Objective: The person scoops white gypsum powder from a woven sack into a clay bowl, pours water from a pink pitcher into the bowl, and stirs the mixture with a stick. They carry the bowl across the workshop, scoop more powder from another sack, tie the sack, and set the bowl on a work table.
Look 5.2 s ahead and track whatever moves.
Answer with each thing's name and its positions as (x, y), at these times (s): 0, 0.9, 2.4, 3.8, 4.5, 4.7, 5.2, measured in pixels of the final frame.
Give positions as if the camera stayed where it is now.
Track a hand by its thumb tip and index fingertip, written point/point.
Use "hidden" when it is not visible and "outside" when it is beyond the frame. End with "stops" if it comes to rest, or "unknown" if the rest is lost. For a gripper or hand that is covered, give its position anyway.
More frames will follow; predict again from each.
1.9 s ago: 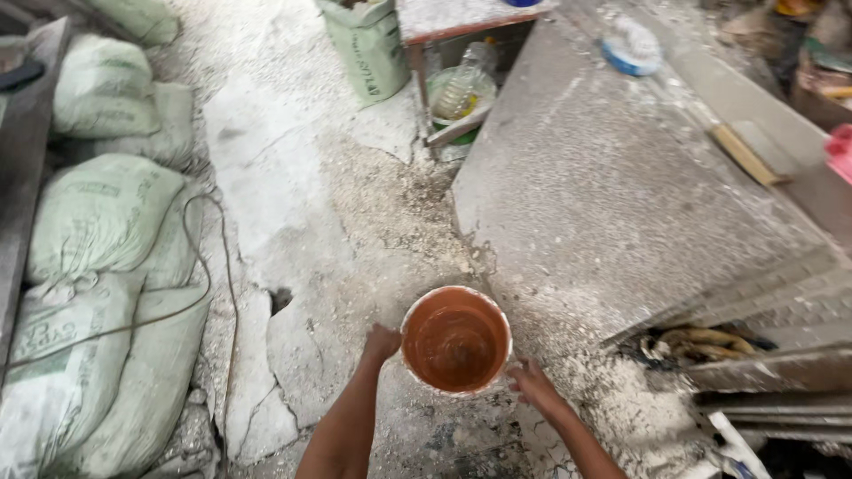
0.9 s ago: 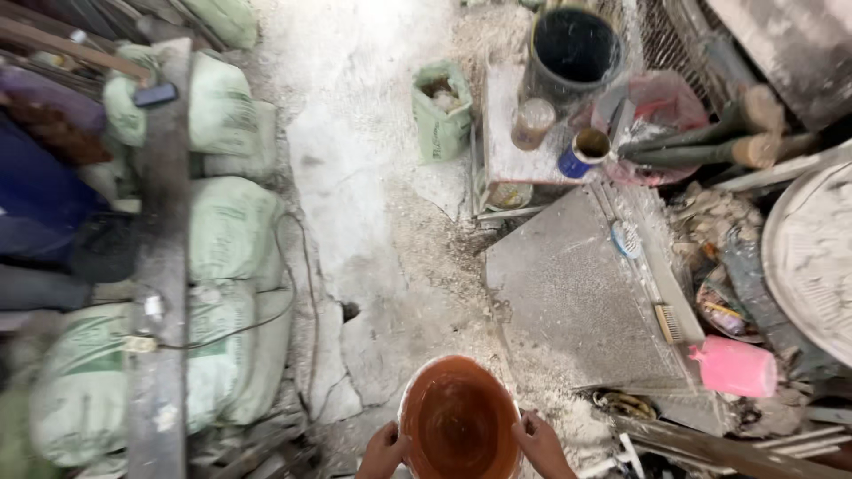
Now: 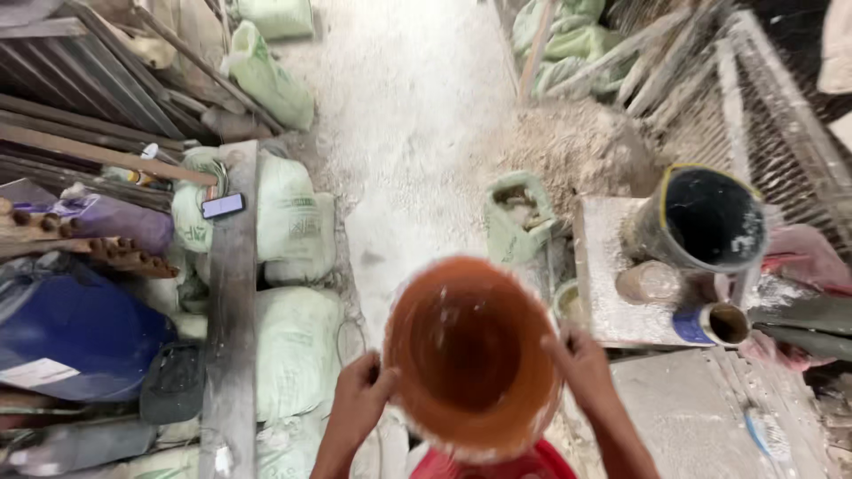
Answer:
orange clay-colored bowl: (473, 359) outside outside outside outside outside outside
left hand: (394, 365)/(387, 379) outside/(339, 3) outside outside outside outside outside
right hand: (547, 340)/(555, 349) (451, 2)/(457, 8) outside outside outside outside outside

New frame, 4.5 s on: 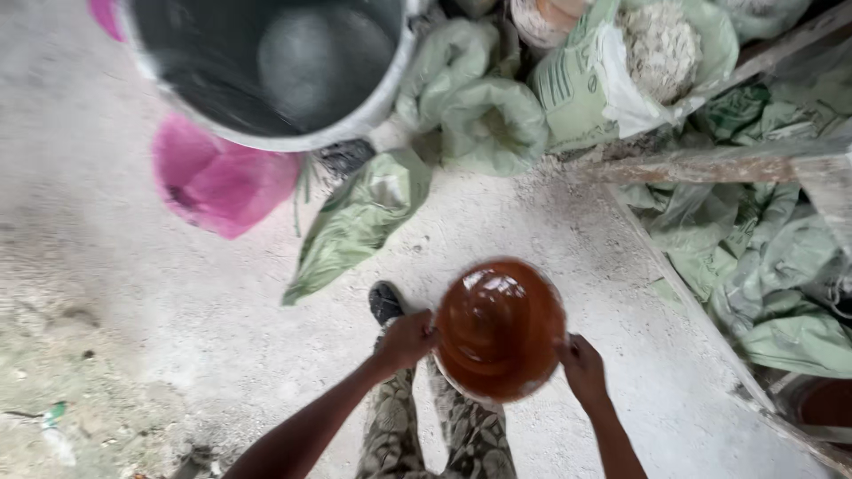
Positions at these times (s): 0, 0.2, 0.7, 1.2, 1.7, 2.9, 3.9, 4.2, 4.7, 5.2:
orange clay-colored bowl: (499, 330) (480, 280) (460, 241) (468, 251) stops
knife with dark handle: hidden hidden hidden hidden hidden hidden hidden (352, 262) (325, 152) (407, 169)
left hand: (445, 327)/(434, 331) (442, 283)/(429, 290) (433, 248)/(425, 253) (442, 266)/(438, 273) (429, 321)/(413, 308) (245, 146)/(245, 146) (292, 224)/(296, 197) (304, 299)/(305, 266) (332, 138)/(339, 151) (425, 170)/(415, 183)
right hand: (552, 333)/(555, 341) (514, 273)/(525, 283) (478, 221)/(487, 230) (487, 232)/(499, 235) (472, 291)/(477, 274) (327, 277)/(330, 277) (372, 179)/(372, 176) (383, 261)/(380, 255) (374, 251)/(370, 260) (383, 218)/(375, 239)

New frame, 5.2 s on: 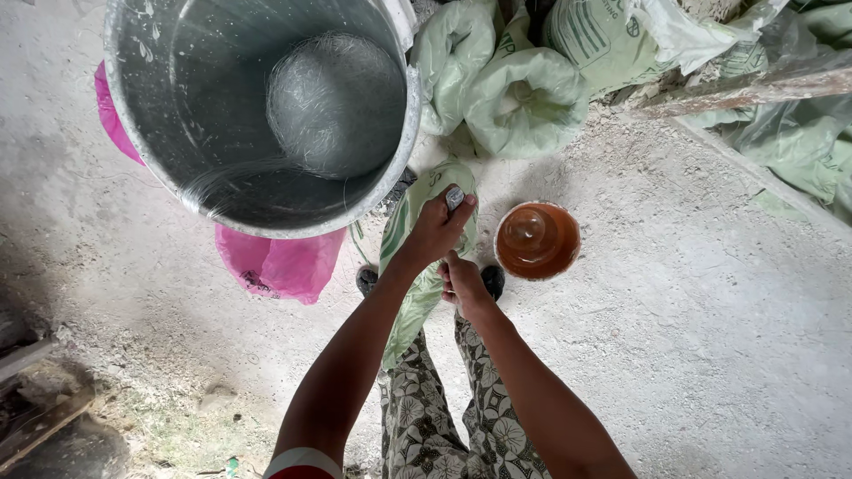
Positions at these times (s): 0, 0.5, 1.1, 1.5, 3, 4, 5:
green woven gypsum sack: (423, 246) (425, 240) (432, 236) (425, 250) (435, 235) (440, 244) (442, 247)
knife with dark handle: (454, 201) (468, 222) (417, 240) (338, 292) (470, 273) (447, 271) (444, 267)
left hand: (472, 198)/(465, 211) (481, 222)/(475, 225) (432, 223)/(432, 231) (350, 308)/(349, 290) (441, 264)/(453, 255) (421, 277)/(424, 267) (407, 269)/(428, 258)
right hand: (443, 248)/(443, 273) (439, 253)/(446, 265) (461, 242)/(466, 268) (431, 260)/(454, 241) (434, 274)/(456, 272) (458, 275)/(459, 274) (463, 277)/(464, 281)

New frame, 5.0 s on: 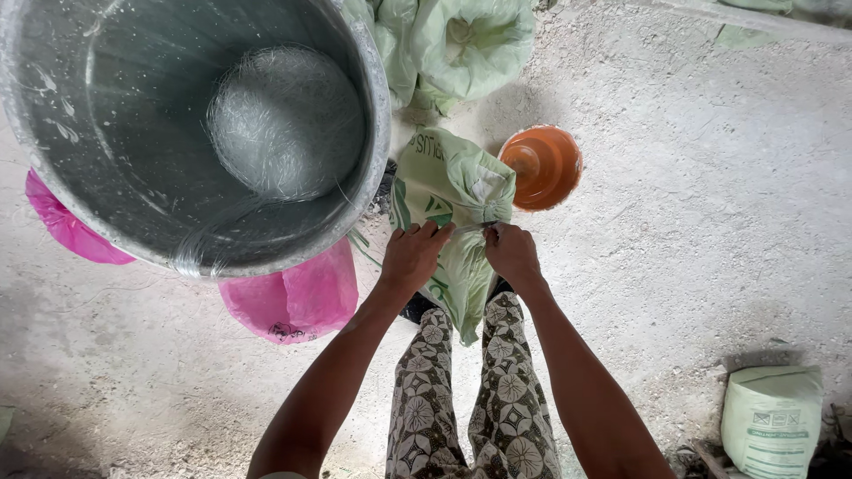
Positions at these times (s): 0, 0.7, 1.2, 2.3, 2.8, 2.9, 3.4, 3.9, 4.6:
green woven gypsum sack: (453, 213) (453, 210) (449, 214) (448, 204) (441, 241) stops
knife with dark handle: (466, 228) (462, 238) (468, 249) (481, 241) (423, 289) (436, 333) (490, 415) outside hidden
white string: hidden hidden hidden hidden (466, 395) (475, 407) (557, 384) (681, 349) hidden
left hand: (431, 247)/(446, 226) (436, 250)/(448, 234) (446, 254)/(461, 238) (448, 245)/(469, 230) (420, 295)/(412, 272) (438, 326)/(433, 309) (482, 362)/(475, 349) (529, 405)/(521, 384) (567, 357)/(555, 301)
right hand: (488, 231)/(489, 236) (491, 243)/(489, 247) (494, 261)/(490, 260) (498, 278)/(491, 274) (486, 434)/(473, 428) (506, 447)/(494, 440) (546, 473)/(542, 460) (710, 369)/(671, 358) unknown

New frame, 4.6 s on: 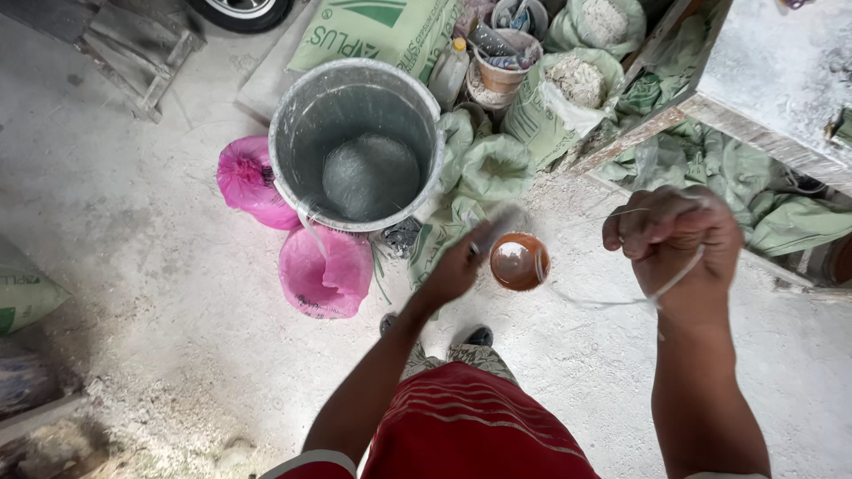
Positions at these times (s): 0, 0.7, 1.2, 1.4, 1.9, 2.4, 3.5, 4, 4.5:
knife with dark handle: (490, 233) (475, 168) (382, 271) (346, 292) (295, 292) stops
white string: (652, 290) (482, 260) (447, 237) (437, 231) (423, 338) (411, 338) (535, 281) (559, 241) (583, 252)
left hand: (485, 250)/(487, 225) (501, 203)/(502, 201) (394, 274)/(401, 276) (356, 300)/(364, 299) (299, 292)/(292, 293) (306, 295)/(289, 301) (531, 265)/(528, 265) (576, 256)/(554, 240) (588, 246)/(582, 246)
right hand: (673, 212)/(664, 223) (465, 276)/(462, 263) (454, 278)/(450, 287) (473, 237)/(463, 241) (431, 345)/(433, 343) (413, 344)/(414, 343) (535, 273)/(517, 279) (570, 242)/(550, 236) (598, 240)/(600, 249)

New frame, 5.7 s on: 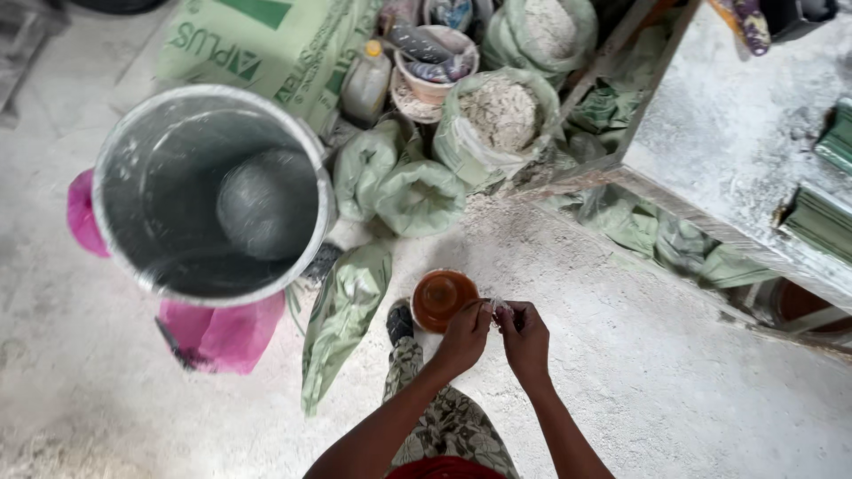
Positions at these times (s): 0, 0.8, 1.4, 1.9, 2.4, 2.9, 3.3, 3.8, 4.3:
green woven gypsum sack: (343, 317) (343, 317) (343, 317) (341, 314) (354, 306) (361, 308) stops
white string: (497, 313) (522, 120) hidden hidden hidden hidden hidden hidden hidden
left hand: (487, 308)/(492, 316) (514, 113)/(520, 96) (393, 239)/(378, 229) (361, 297)/(348, 298) (318, 297)/(307, 269) (284, 322)/(291, 287) (326, 305)/(341, 288) (336, 284)/(334, 282) (329, 261)/(328, 264)
right hand: (502, 313)/(503, 310) (532, 302)/(520, 302) (511, 291)/(501, 287) (368, 295)/(364, 308) (400, 298)/(406, 297) (426, 324)/(434, 308) (422, 331)/(434, 315) (412, 333)/(424, 310) (428, 286)/(427, 285)

